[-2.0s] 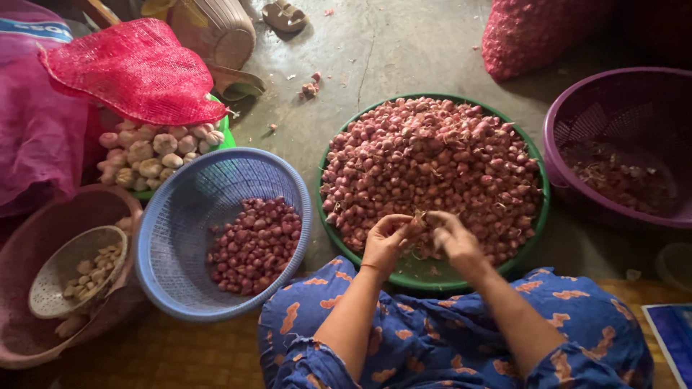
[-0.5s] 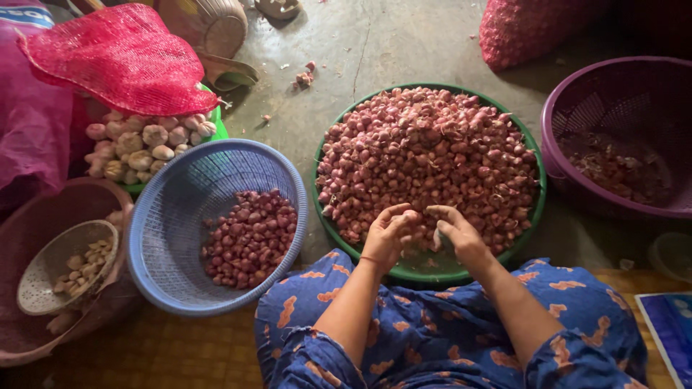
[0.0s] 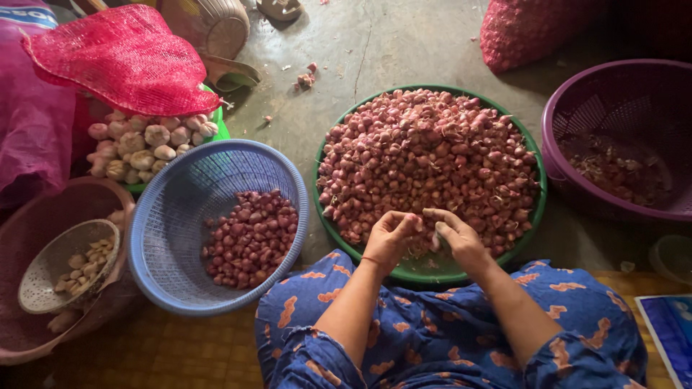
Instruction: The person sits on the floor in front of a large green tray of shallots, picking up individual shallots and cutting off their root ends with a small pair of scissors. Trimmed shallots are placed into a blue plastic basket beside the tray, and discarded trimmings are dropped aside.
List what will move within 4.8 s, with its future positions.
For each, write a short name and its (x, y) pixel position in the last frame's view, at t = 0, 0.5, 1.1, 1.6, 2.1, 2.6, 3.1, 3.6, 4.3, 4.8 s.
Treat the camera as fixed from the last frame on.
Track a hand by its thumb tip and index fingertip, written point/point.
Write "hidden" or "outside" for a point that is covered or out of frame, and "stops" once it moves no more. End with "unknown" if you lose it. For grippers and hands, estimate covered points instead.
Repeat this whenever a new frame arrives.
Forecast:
small green-handled cutting tool: (438, 232) (435, 233) (438, 236) (447, 236) (436, 227) (442, 231) (455, 219) (445, 231) (446, 217) (436, 224)
small red shallot: (416, 221) (412, 219) (416, 218) (417, 218) (419, 214) (419, 219) (427, 229) (392, 219) hidden hidden
left hand: (409, 215)/(412, 216) (410, 216)/(409, 213) (416, 223)/(411, 212) (413, 223)/(412, 212) (412, 219)/(415, 206) (412, 217)/(417, 209) (421, 225)/(421, 219) (409, 211)/(402, 214) (432, 231)/(427, 219) (422, 222)/(416, 215)
right hand: (435, 224)/(423, 212) (430, 233)/(420, 218) (438, 228)/(427, 215) (446, 222)/(434, 213) (434, 225)/(424, 213) (438, 216)/(428, 208) (440, 218)/(442, 201) (439, 235)/(440, 222) (426, 215)/(427, 216) (435, 224)/(426, 212)

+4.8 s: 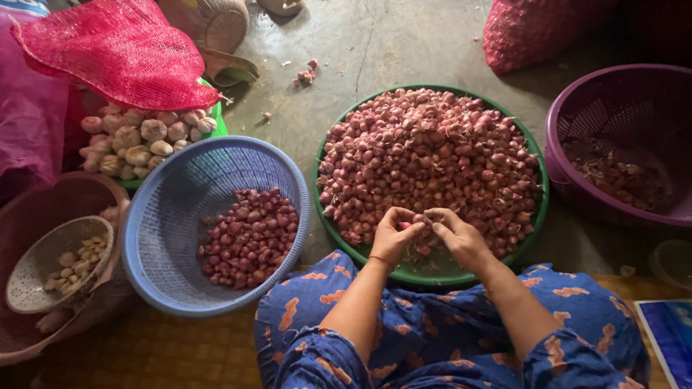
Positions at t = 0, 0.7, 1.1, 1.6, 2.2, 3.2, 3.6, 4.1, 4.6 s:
small green-handled cutting tool: (436, 225) (439, 223) (455, 222) (444, 228) (430, 224) (436, 226) (434, 227) (441, 226) (447, 224)
left hand: (422, 222)/(416, 215) (427, 224)/(423, 220) (420, 217)/(432, 224) (423, 220)/(423, 227) (419, 215)/(414, 208) (419, 222)/(418, 213) (419, 221)/(418, 214) (416, 218)/(414, 209) (424, 226)/(421, 214)
right hand: (435, 224)/(427, 213) (432, 225)/(429, 213) (440, 226)/(441, 208) (428, 234)/(432, 222) (432, 224)/(422, 218) (434, 228)/(425, 214) (430, 229)/(421, 218) (435, 220)/(428, 210) (425, 222)/(425, 222)

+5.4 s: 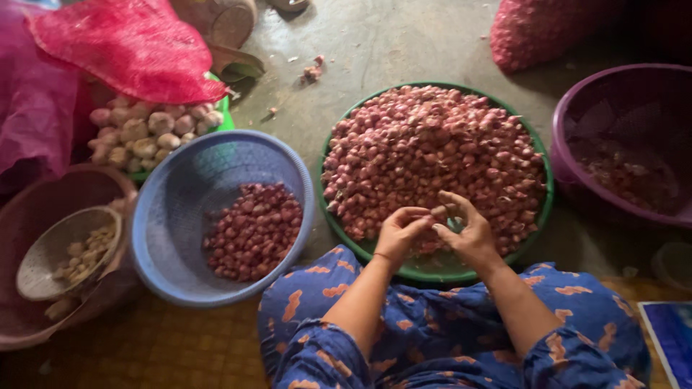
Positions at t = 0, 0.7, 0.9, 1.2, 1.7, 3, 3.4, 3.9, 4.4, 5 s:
small green-handled cutting tool: (454, 221) (449, 219) (443, 219) (435, 217) (452, 214) (439, 223) (453, 221) hidden hidden (444, 223)
small red shallot: hidden hidden hidden (415, 217) (430, 214) (432, 222) (433, 222) hidden hidden hidden
left hand: (427, 218)/(429, 209) (381, 187)/(357, 167) (405, 207)/(395, 196) (415, 211)/(412, 207) (427, 216)/(426, 206) (436, 221)/(431, 214) (428, 216)/(434, 216) (422, 212)/(419, 220) (411, 219)/(420, 214) (431, 213)/(430, 209)
right hand: (440, 225)/(444, 197) (438, 217)/(433, 207) (424, 226)/(428, 221) (413, 215)/(418, 212) (436, 212)/(433, 205) (435, 211)/(431, 208) (439, 219)/(442, 201) (458, 248)/(451, 239) (450, 232)/(450, 230) (425, 225)/(425, 210)

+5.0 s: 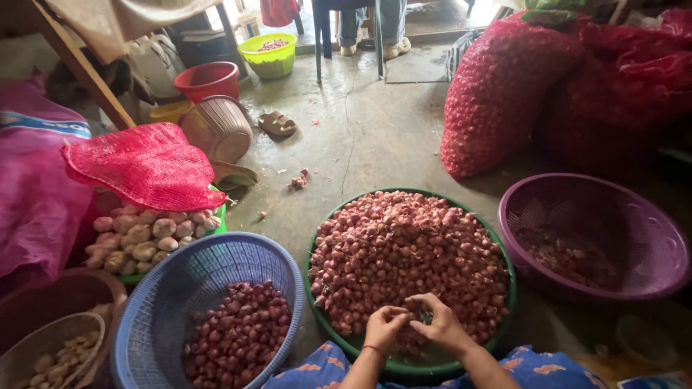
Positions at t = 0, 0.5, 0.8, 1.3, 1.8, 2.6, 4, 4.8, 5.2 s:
small green-handled cutting tool: (426, 316) (417, 322) (418, 316) (410, 309) (415, 315) (419, 316) (435, 319) (440, 325) (438, 316)
left hand: (413, 306)/(412, 302) (412, 307)/(407, 314) (411, 304)/(409, 306) (407, 300)/(398, 299) (409, 307)/(402, 306) (408, 303)/(407, 300) (414, 312)/(411, 303) (408, 308)/(411, 302) (418, 317)/(417, 310)
right hand: (409, 319)/(408, 304) (408, 322)/(410, 315) (405, 316)/(408, 308) (405, 306)/(395, 296) (405, 307)/(399, 304) (411, 310)/(401, 302) (434, 312)/(422, 301) (434, 313)/(426, 301) (427, 321)/(424, 290)

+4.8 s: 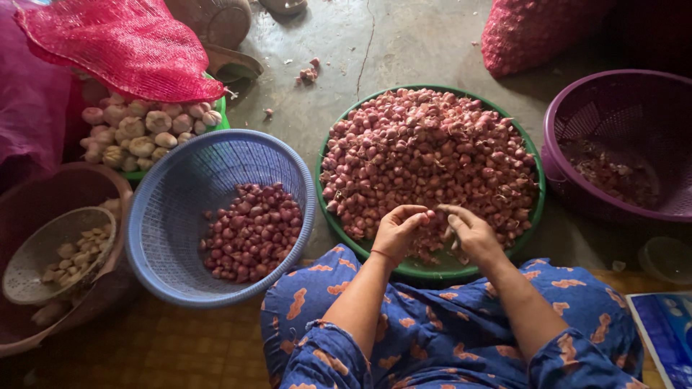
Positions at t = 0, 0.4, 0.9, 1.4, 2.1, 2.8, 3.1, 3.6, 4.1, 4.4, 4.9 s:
small green-handled cutting tool: (452, 231) (453, 223) (445, 230) (454, 223) (461, 221) (440, 223) stops
right hand: (448, 219)/(440, 207) (440, 227)/(441, 196) (433, 230)/(433, 207) (439, 224)/(445, 204) (448, 223)/(448, 210) (438, 229)/(431, 216) (440, 231)/(434, 212) (432, 229)/(424, 217) (432, 227)/(422, 213) stops

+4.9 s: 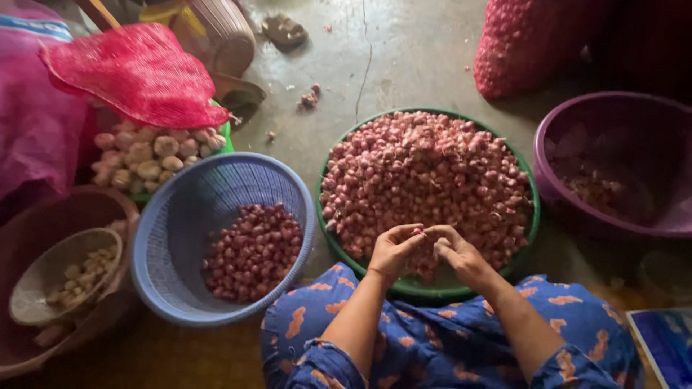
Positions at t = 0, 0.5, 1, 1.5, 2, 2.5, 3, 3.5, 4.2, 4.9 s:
small green-handled cutting tool: (440, 244) (443, 245) (476, 237) (452, 242) (455, 236) (436, 241) (445, 246) (448, 231) (424, 238) (439, 240)
small red shallot: (419, 232) (422, 235) (406, 229) hidden hidden hidden hidden hidden hidden hidden
left hand: (420, 235)/(422, 226) (424, 239)/(420, 227) (406, 223)/(406, 230) (430, 239)/(431, 235) (428, 238)/(428, 234) (427, 240)/(422, 233) (433, 244)/(430, 239) (340, 215)/(334, 210) (398, 226)/(392, 221) (421, 235)/(417, 226)
right hand: (436, 244)/(425, 233) (439, 246)/(429, 234) (462, 239)/(463, 229) (432, 242)/(431, 242) (438, 236)/(439, 223) (432, 242)/(425, 233) (444, 235)/(436, 234) (434, 236)/(433, 226) (406, 240)/(414, 230) (442, 240)/(435, 225)

